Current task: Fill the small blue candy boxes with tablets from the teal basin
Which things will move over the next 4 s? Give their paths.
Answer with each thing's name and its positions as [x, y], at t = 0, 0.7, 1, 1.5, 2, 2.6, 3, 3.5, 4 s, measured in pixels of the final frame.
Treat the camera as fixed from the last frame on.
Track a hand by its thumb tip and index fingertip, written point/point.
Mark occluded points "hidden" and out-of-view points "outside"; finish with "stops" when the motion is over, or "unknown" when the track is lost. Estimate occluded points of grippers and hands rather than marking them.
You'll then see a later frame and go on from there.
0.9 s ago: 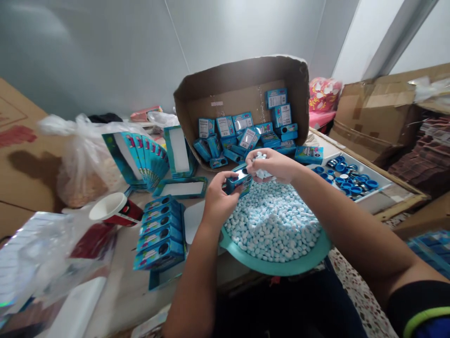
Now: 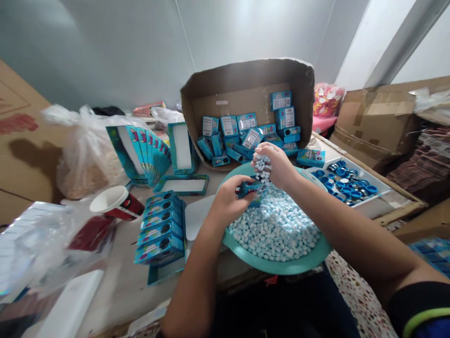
small blue candy box: [250, 192] [247, 192] [246, 190] [246, 190] [250, 192] [247, 187] [248, 188] [242, 185] [241, 185]
left hand: [255, 194]/[255, 182] [252, 192]/[252, 181] [251, 189]/[250, 179] [251, 189]/[251, 179] [250, 188]/[246, 177] [251, 188]/[232, 164] [249, 185]/[232, 163] [246, 183]/[230, 163] [242, 181]/[234, 170]
right hand: [255, 152]/[259, 152] [253, 152]/[255, 158] [253, 153]/[252, 156] [250, 155]/[251, 159] [254, 152]/[252, 159] [252, 155]/[248, 163] [248, 157]/[248, 168] [247, 157]/[244, 166] [244, 160]/[229, 166]

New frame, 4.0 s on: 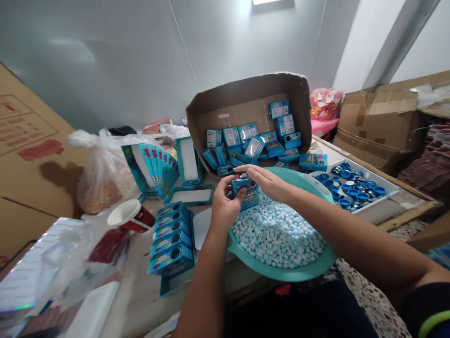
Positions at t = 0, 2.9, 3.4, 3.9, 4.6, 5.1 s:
small blue candy box: [246, 192] [195, 224] stops
left hand: [246, 188]/[238, 178] [176, 276]/[162, 274] [202, 274]/[155, 268] [174, 247]/[139, 240] [171, 250]/[158, 262] [156, 212]/[154, 213]
right hand: [245, 168]/[233, 175] [253, 218]/[251, 220] [257, 209]/[257, 210] [256, 221]/[258, 216] [251, 208]/[251, 213] [248, 233]/[244, 234]

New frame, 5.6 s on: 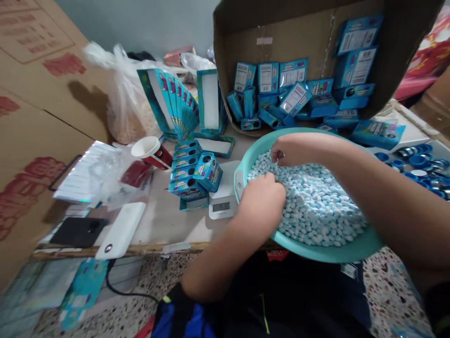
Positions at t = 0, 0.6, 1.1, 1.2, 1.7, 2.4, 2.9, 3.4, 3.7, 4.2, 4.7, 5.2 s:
small blue candy box: [208, 172] [208, 172] [208, 172] [208, 172] [208, 172] [208, 172] [208, 172] [208, 172] [208, 172] [208, 172] [207, 166] [188, 200]
pinch of white and blue tablets: hidden hidden hidden hidden [261, 165] [247, 162] [199, 153] [194, 142] [225, 140] hidden hidden hidden
left hand: [276, 197]/[275, 199] [272, 184]/[277, 176] [268, 183]/[273, 178] [268, 182]/[273, 176] [265, 174]/[269, 169] [246, 164]/[252, 160] [206, 155]/[202, 150] [200, 147]/[199, 139] [228, 143]/[229, 133] [295, 195]/[296, 196] [218, 168]/[203, 154] [183, 209]/[194, 191]
right hand: [281, 163]/[274, 165] [272, 171]/[275, 173] [268, 174]/[276, 173] [267, 174]/[275, 172] [272, 173]/[272, 168] [278, 169]/[272, 170] [276, 174]/[273, 174] [274, 174]/[273, 174] [273, 173]/[270, 172] [272, 170]/[275, 172] [272, 166]/[273, 167] [270, 169]/[273, 169]

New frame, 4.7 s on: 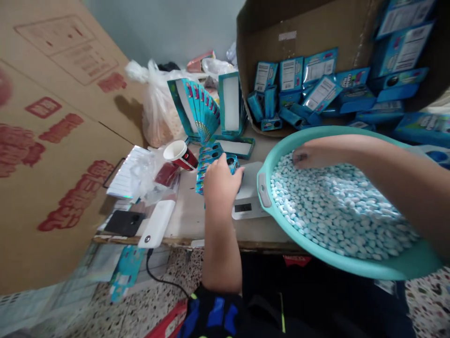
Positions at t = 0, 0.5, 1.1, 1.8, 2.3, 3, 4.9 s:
small blue candy box: [231, 166] [214, 199] [213, 187] [199, 207] stops
bunch of blue and silver caps: hidden hidden hidden [432, 157] [429, 172] [406, 155] [368, 188]
left hand: [242, 169]/[227, 155] [210, 208]/[220, 190] [230, 184]/[213, 168] [233, 197]/[184, 177] [216, 211]/[177, 197] [269, 215]/[270, 203] [218, 152]/[217, 150]

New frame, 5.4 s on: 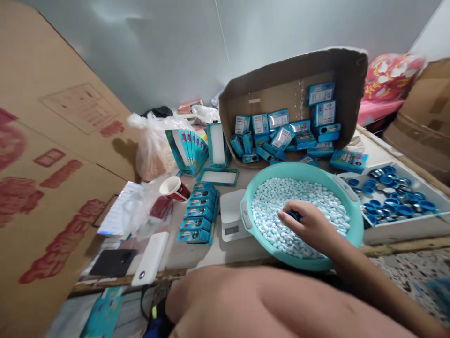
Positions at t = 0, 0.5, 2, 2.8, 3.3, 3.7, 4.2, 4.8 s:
bunch of blue and silver caps: [295, 216] [294, 218] [294, 219] [296, 222] [306, 213] [322, 213] [316, 218] [314, 219]
blue and silver cap: hidden hidden hidden hidden [298, 224] [296, 225] [196, 201] hidden
right hand: [281, 215]/[288, 225] [279, 218]/[287, 225] [279, 215]/[284, 224] [279, 218]/[284, 225] [289, 205]/[292, 215] [302, 201]/[303, 212] [298, 208]/[302, 217] [296, 209]/[300, 219]

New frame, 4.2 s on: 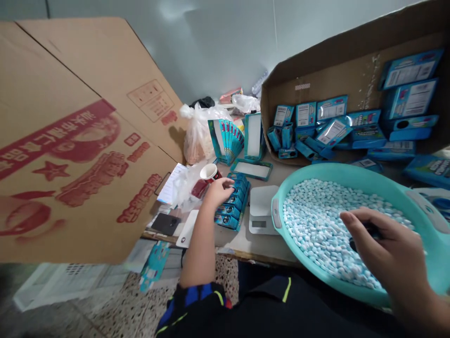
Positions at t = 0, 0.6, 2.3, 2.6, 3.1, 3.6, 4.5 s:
bunch of blue and silver caps: [367, 234] [363, 234] [380, 232] [373, 229] [369, 227] [370, 228] [354, 228]
blue and silver cap: hidden hidden [384, 254] [293, 213] [231, 191] [230, 190] hidden
left hand: [235, 189]/[236, 185] [239, 191]/[233, 181] [390, 269]/[375, 247] [292, 215]/[294, 213] [234, 201]/[227, 199] [233, 199]/[228, 196] [348, 248]/[343, 219]
right hand: [342, 216]/[345, 227] [338, 217]/[342, 228] [362, 196]/[375, 209] [366, 195]/[375, 210] [363, 195]/[370, 208] [360, 194]/[369, 207] [340, 198]/[344, 206]

